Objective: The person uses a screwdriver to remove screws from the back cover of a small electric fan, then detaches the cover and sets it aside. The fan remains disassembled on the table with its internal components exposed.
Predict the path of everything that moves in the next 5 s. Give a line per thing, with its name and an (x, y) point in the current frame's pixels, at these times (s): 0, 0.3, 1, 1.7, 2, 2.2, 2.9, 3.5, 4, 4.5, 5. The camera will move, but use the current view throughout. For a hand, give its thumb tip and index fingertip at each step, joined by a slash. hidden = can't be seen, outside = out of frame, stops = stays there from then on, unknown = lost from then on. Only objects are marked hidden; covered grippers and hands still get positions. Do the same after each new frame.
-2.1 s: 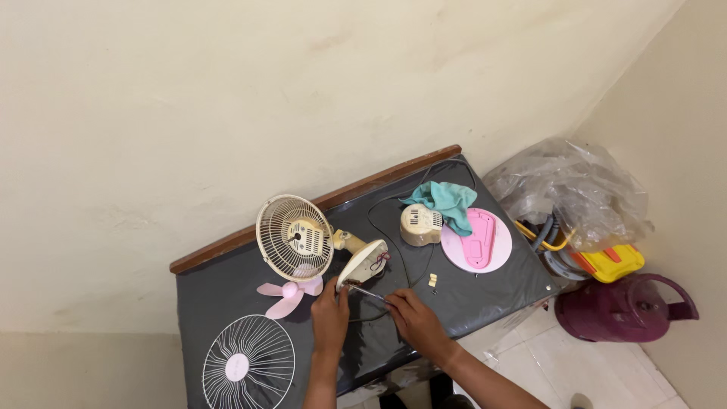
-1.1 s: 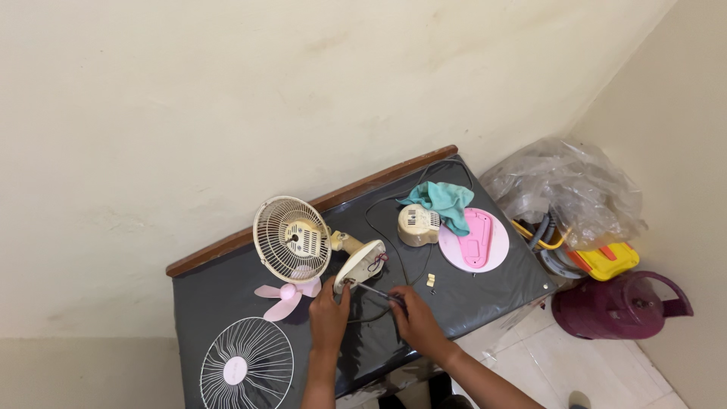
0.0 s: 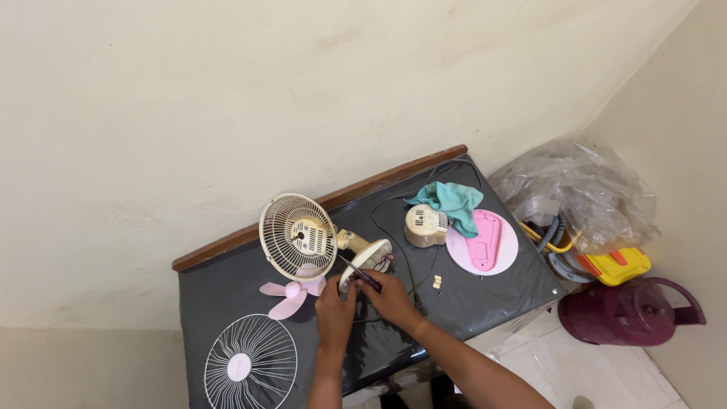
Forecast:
dark-handled screwdriver: (361, 274) (361, 270) (360, 269) (362, 267) (361, 268) (360, 268) (359, 270) (382, 287) (386, 289) (383, 289) (380, 289)
right hand: (360, 284)/(356, 274) (359, 281)/(355, 276) (357, 281)/(354, 278) (357, 277)/(355, 273) (359, 277)/(358, 271) (359, 277)/(359, 270) (358, 281)/(357, 272) (382, 292)/(380, 283) stops

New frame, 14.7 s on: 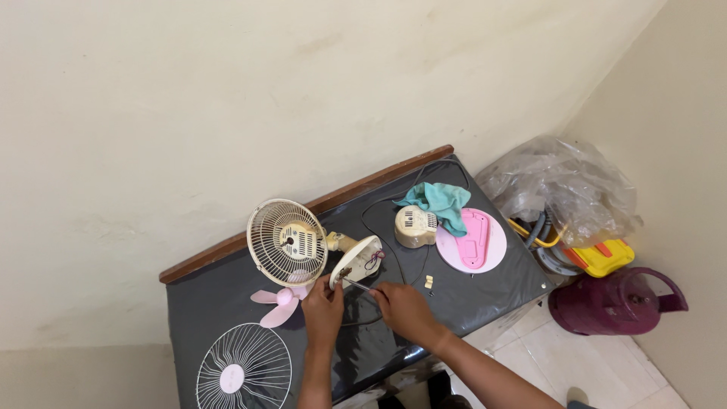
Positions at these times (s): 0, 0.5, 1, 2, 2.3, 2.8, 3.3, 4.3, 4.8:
dark-handled screwdriver: (367, 289) (368, 286) (368, 291) (369, 289) (369, 288) (368, 291) (368, 292) (423, 292) (456, 289)
left hand: (339, 281)/(336, 277) (339, 282)/(335, 277) (339, 282)/(335, 277) (338, 285)/(330, 274) (337, 286)/(328, 275) (335, 284)/(328, 279) (336, 284)/(328, 280) (355, 296)/(339, 274) (408, 323)/(402, 296)
right hand: (372, 293)/(379, 298) (375, 295)/(378, 288) (368, 292)/(374, 303) (371, 294)/(379, 297) (378, 296)/(376, 285) (369, 295)/(377, 296) (369, 294)/(373, 299) (426, 298)/(426, 288) (456, 299)/(456, 287)

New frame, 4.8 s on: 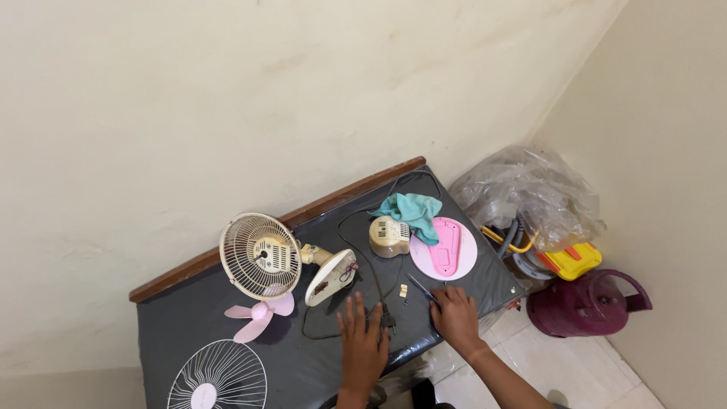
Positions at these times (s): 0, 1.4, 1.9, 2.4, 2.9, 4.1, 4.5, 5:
round pink base cover: (443, 249) (470, 250) (464, 247) (423, 262) (372, 281) (342, 288) (340, 285) (336, 283)
left hand: (385, 330)/(378, 303) (455, 307)/(445, 267) (446, 288)/(446, 267) (401, 289)/(396, 278) (354, 300)/(343, 285) (322, 311)/(306, 299) (320, 307)/(309, 297) (316, 302)/(312, 295)
right hand: (432, 304)/(432, 292) (474, 254)/(498, 246) (457, 258)/(478, 241) (436, 260)/(446, 240) (390, 277)/(391, 260) (363, 279)/(365, 269) (360, 276)/(359, 261) (359, 274)/(352, 261)

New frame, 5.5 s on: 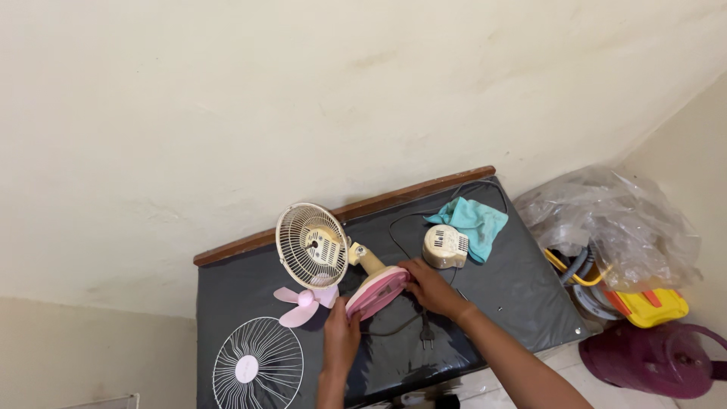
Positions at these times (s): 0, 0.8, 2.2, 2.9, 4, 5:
round pink base cover: (378, 294) (378, 283) (383, 279) (385, 277) (381, 272) (376, 265)
left hand: (359, 310)/(353, 302) (363, 294)/(348, 280) (370, 292)/(358, 285) (372, 292)/(361, 283) (365, 284)/(352, 272) (360, 280)/(352, 269)
right hand: (404, 285)/(398, 267) (402, 277)/(397, 262) (464, 322)/(463, 313) (451, 321)/(446, 310) (436, 318)/(435, 302) (362, 282)/(358, 275)

